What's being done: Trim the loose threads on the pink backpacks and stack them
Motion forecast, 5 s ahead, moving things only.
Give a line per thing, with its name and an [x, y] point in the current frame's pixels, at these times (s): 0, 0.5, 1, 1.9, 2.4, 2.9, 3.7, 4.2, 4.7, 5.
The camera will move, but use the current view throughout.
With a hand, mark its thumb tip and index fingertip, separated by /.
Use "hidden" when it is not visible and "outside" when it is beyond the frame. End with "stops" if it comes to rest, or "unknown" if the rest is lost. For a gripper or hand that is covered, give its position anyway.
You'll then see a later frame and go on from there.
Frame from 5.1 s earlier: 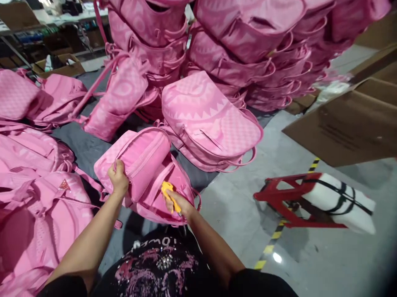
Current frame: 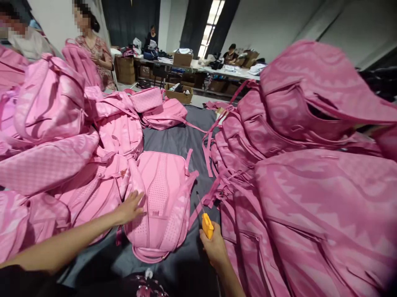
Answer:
yellow-handled thread trimmer: [207, 224] [184, 270] [166, 220] [219, 225] [229, 248] outside [185, 266] [189, 284] outside outside
pink shark-print backpack: [159, 202] [156, 212] [145, 227] [145, 222] [157, 216] [159, 217] [167, 213] [164, 212] [164, 216] [160, 216]
left hand: [145, 211]/[145, 194] [139, 220]/[149, 203] [126, 201]/[132, 201] [161, 278]/[169, 248] [177, 240]/[176, 221] [133, 211]/[133, 212] [138, 211]/[145, 214] [134, 208]/[146, 210] [132, 211]/[143, 217] [136, 217]/[142, 221]
right hand: [200, 227]/[206, 223] [187, 269]/[184, 256] [165, 220]/[170, 218] [215, 241]/[223, 236] [224, 262]/[229, 256] outside [183, 277]/[189, 262] outside/[192, 284] outside outside

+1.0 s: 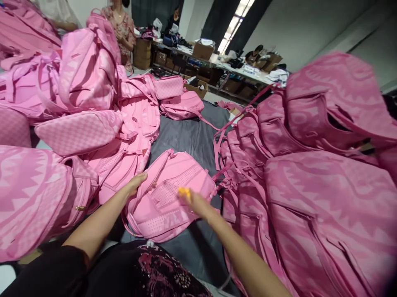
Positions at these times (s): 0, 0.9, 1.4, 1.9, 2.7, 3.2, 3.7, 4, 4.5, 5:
yellow-handled thread trimmer: [184, 193] [231, 201] [240, 217] [200, 254] [192, 233] [195, 245] [195, 284] [174, 257] [175, 258] [194, 249]
pink shark-print backpack: [169, 195] [170, 190] [179, 188] [180, 190] [187, 187] [185, 186] [187, 188] [185, 186] [188, 191] [200, 189]
left hand: [151, 173]/[153, 175] [175, 236]/[182, 216] [190, 211]/[190, 197] [155, 183]/[154, 184] [157, 184]/[163, 188] [155, 181]/[165, 184] [154, 182]/[164, 188] [159, 187]/[164, 191] [175, 218]/[191, 209] [193, 215]/[195, 212]
right hand: [185, 192]/[187, 192] [227, 212]/[233, 211] [236, 225]/[237, 223] [203, 263]/[207, 265] [189, 240]/[195, 231] [192, 255]/[197, 246] [191, 292]/[192, 275] [178, 282]/[176, 266] [175, 264]/[177, 254] [190, 260]/[197, 243]

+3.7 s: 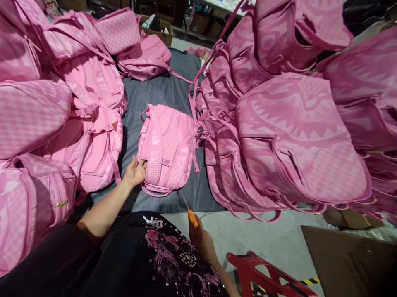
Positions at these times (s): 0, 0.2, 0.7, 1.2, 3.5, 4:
yellow-handled thread trimmer: [193, 218] [173, 207] [173, 207] [186, 196] [194, 203] [175, 185]
pink shark-print backpack: [167, 148] [165, 147] [167, 151] [172, 143] [161, 155] [168, 160]
left hand: [135, 155]/[147, 157] [141, 157]/[147, 160] [166, 179]/[178, 166] [178, 170]/[181, 168] [166, 133]/[161, 141] [178, 138]/[170, 144]
right hand: [191, 223]/[190, 213] [179, 222]/[176, 212] [174, 212]/[174, 204] [185, 204]/[188, 190] [191, 191]/[194, 193] [179, 175]/[173, 185]

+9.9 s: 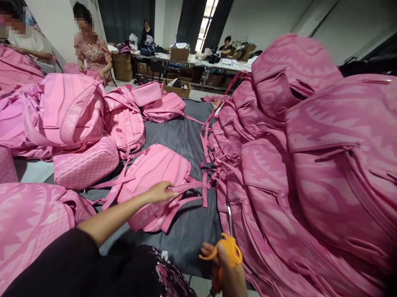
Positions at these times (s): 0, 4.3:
yellow-handled thread trimmer: [230, 250] [190, 232]
pink shark-print backpack: [154, 186] [176, 184]
left hand: [187, 198]/[183, 192] [149, 186]/[147, 190]
right hand: [213, 237]/[207, 238] [191, 241]/[195, 240]

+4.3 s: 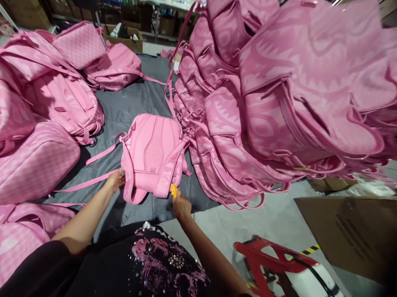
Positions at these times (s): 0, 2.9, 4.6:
yellow-handled thread trimmer: [174, 191] [168, 212] [191, 221]
left hand: [125, 168]/[124, 172] [145, 182]/[138, 169] [168, 177]/[165, 170]
right hand: [177, 197]/[180, 195] [169, 217]/[169, 214] [190, 227]/[190, 227]

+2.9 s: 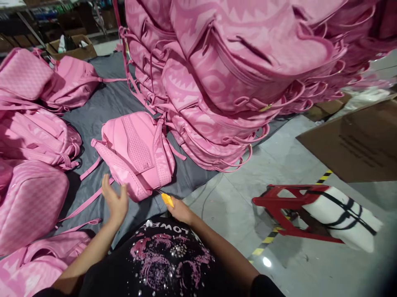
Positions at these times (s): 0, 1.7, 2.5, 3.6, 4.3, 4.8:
yellow-handled thread trimmer: [167, 200] [189, 200] [175, 182] hidden [163, 158] [152, 175]
pink shark-print backpack: [136, 154] [137, 161] [144, 154] [139, 162] [114, 168] [121, 168]
left hand: [130, 182]/[121, 173] [154, 169]/[151, 163] [160, 186]/[158, 164] [122, 147]/[134, 136] [111, 145]/[115, 136] [125, 145]/[130, 138]
right hand: [169, 204]/[170, 202] [189, 205]/[191, 205] [169, 180]/[169, 183] unknown

